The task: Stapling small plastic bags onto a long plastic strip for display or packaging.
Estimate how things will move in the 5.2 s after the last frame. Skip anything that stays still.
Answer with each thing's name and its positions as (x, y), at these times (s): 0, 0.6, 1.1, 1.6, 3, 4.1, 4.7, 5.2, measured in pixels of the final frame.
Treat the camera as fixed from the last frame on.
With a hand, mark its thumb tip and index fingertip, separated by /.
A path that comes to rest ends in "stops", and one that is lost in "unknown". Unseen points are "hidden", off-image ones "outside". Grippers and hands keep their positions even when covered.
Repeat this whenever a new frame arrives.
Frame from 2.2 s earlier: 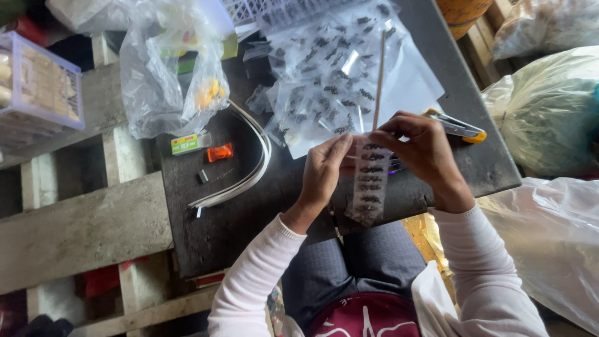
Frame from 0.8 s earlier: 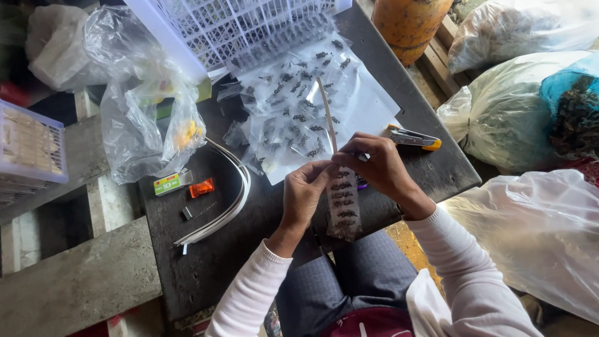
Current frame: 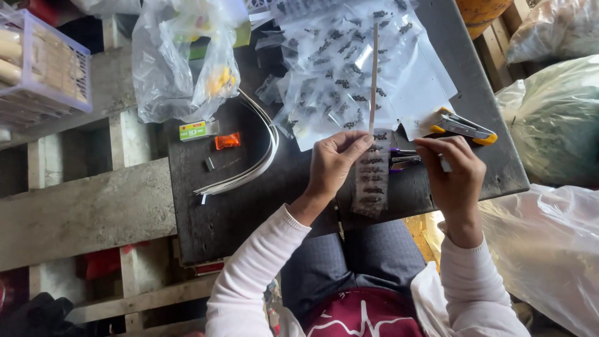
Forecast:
long strip with attached sachets: (373, 166) (374, 166) (374, 169) (373, 167) (372, 173) (382, 174) (379, 172) (386, 181)
purple stapler: (405, 159) (405, 159) (405, 159) (403, 157) (395, 142) (402, 143) (414, 146) (428, 152)
left hand: (375, 137)/(372, 133) (379, 139)/(375, 135) (377, 140)/(375, 136) (378, 140)/(374, 135) (375, 150)/(378, 137) (384, 148)/(387, 140) (381, 146)/(383, 141) (391, 169)/(393, 158)
right hand: (418, 144)/(417, 139) (396, 142)/(396, 133) (395, 134)/(393, 137) (391, 180)/(403, 138) (379, 156)/(378, 131) (385, 155)/(386, 136) (394, 160)/(400, 130) (382, 118)/(373, 106)

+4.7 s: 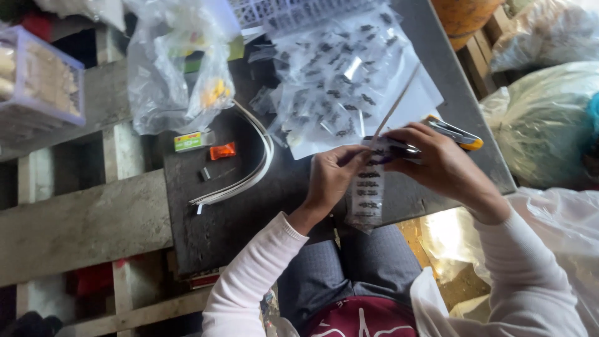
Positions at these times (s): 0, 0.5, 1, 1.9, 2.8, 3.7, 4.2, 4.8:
long strip with attached sachets: (369, 178) (376, 186) (374, 183) (365, 163) (372, 165) (367, 171) (359, 170) (360, 172)
small clear sachet of peppercorns: hidden hidden (356, 98) hidden (376, 133) (373, 141) (382, 102) (382, 119)
left hand: (370, 153)/(372, 148) (380, 174)/(381, 164) (377, 166)/(378, 155) (365, 144)/(362, 137) (370, 151)/(366, 143) (367, 148)/(363, 141) (355, 149)/(354, 142) (356, 148)/(357, 142)
right hand: (383, 165)/(387, 137) (370, 126)/(361, 115) (338, 114)/(340, 107) (369, 98)/(358, 103) (366, 122)/(365, 129) (361, 132)/(367, 134) (380, 95)/(383, 93) (382, 108)/(382, 101)

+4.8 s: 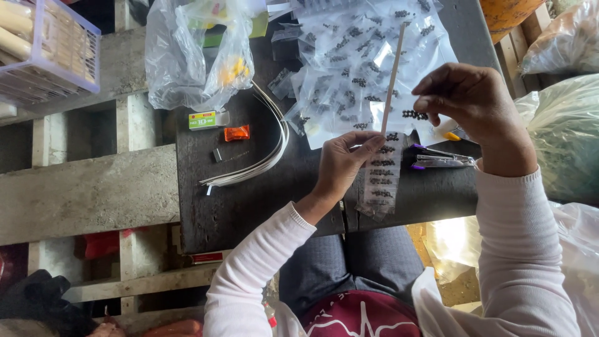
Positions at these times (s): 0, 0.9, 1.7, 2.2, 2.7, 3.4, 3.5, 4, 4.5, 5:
small clear sachet of peppercorns: (415, 114) (390, 128) (386, 135) (386, 132) (386, 133) (384, 134) (384, 134) (383, 134) (385, 136) (386, 138)
right hand: (416, 103)/(417, 95) (393, 126)/(396, 118) (394, 128)/(394, 115) (397, 142)/(397, 133) (398, 138)/(398, 140) (396, 141)/(395, 138) (395, 143)/(395, 138) (395, 140)/(394, 138) (395, 139)/(394, 140) (397, 141)/(395, 142)

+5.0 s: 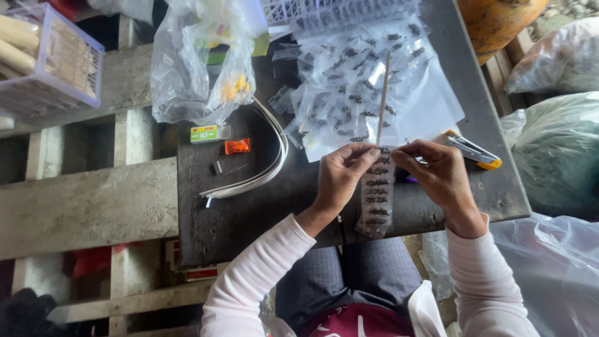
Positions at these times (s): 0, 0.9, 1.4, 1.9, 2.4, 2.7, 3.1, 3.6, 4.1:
long strip with attached sachets: (377, 183) (387, 189) (385, 190) (383, 189) (386, 187) (383, 186) stops
purple stapler: (415, 174) (415, 174) (415, 174) (421, 171) (456, 154) (434, 136) (414, 154) (405, 156) (401, 156)
small clear sachet of peppercorns: (383, 152) (394, 161) (394, 158) (390, 159) (392, 155) (390, 156) (388, 153) hidden hidden
left hand: (381, 152)/(377, 147) (395, 163)/(393, 158) (387, 163)/(389, 158) (394, 160)/(392, 156) (397, 158)/(392, 153) (383, 161)/(385, 153) stops
right hand: (393, 154)/(391, 156) (388, 148)/(390, 155) (552, 147)/(537, 152) (417, 185)/(422, 154) (452, 168)/(461, 144) (428, 156)/(428, 122) (395, 171)/(395, 140) (389, 170)/(389, 144) (389, 167)/(389, 146)

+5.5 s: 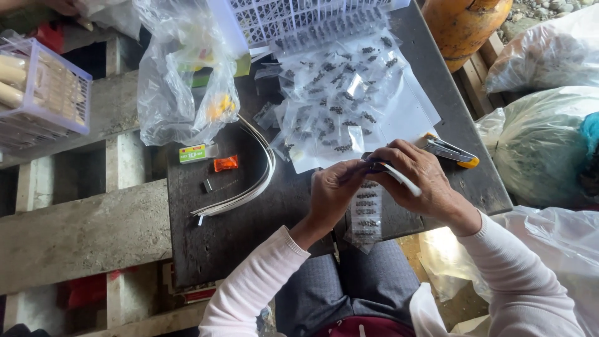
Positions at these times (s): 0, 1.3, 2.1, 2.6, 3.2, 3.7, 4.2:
long strip with attached sachets: (365, 196) (332, 166) (323, 159) (320, 161) (319, 163) (348, 181) (352, 180)
purple stapler: (376, 166) (412, 180) stops
small clear sachet of peppercorns: hidden (331, 136) (316, 131) (306, 127) (308, 128) (344, 147) (353, 149)
left hand: (367, 170)/(369, 163) (325, 142)/(326, 135) (303, 140)/(310, 130) (294, 138)/(299, 125) (297, 137)/(301, 127) (336, 151)/(339, 145) (346, 155)/(348, 148)
right hand: (368, 174)/(370, 157) (401, 206)/(399, 204) (348, 216)/(375, 170) (324, 212)/(335, 182) (329, 215)/(340, 179) (362, 239)/(371, 198) (393, 191)/(394, 177)

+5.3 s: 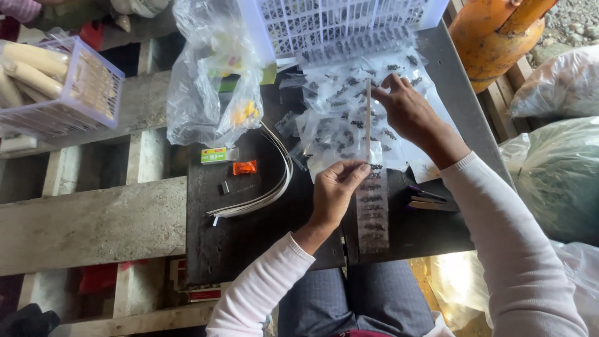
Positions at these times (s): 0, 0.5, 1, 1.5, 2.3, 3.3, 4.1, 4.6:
small clear sachet of peppercorns: hidden hidden hidden (404, 103) (397, 135) (377, 164) (378, 162) (376, 167)
left hand: (373, 168)/(371, 164) (372, 170)/(369, 165) (374, 170)/(371, 167) (377, 173)/(374, 168) (373, 178)/(375, 173) (380, 174)/(377, 171) (381, 180)/(376, 167) (371, 171)/(368, 164)
right hand: (384, 103)/(367, 94) (381, 107)/(385, 105) (380, 106)/(379, 108) (422, 105)/(400, 94) (395, 128)/(386, 123) (375, 158)/(373, 120) (378, 157)/(377, 114) (375, 161)/(371, 120)

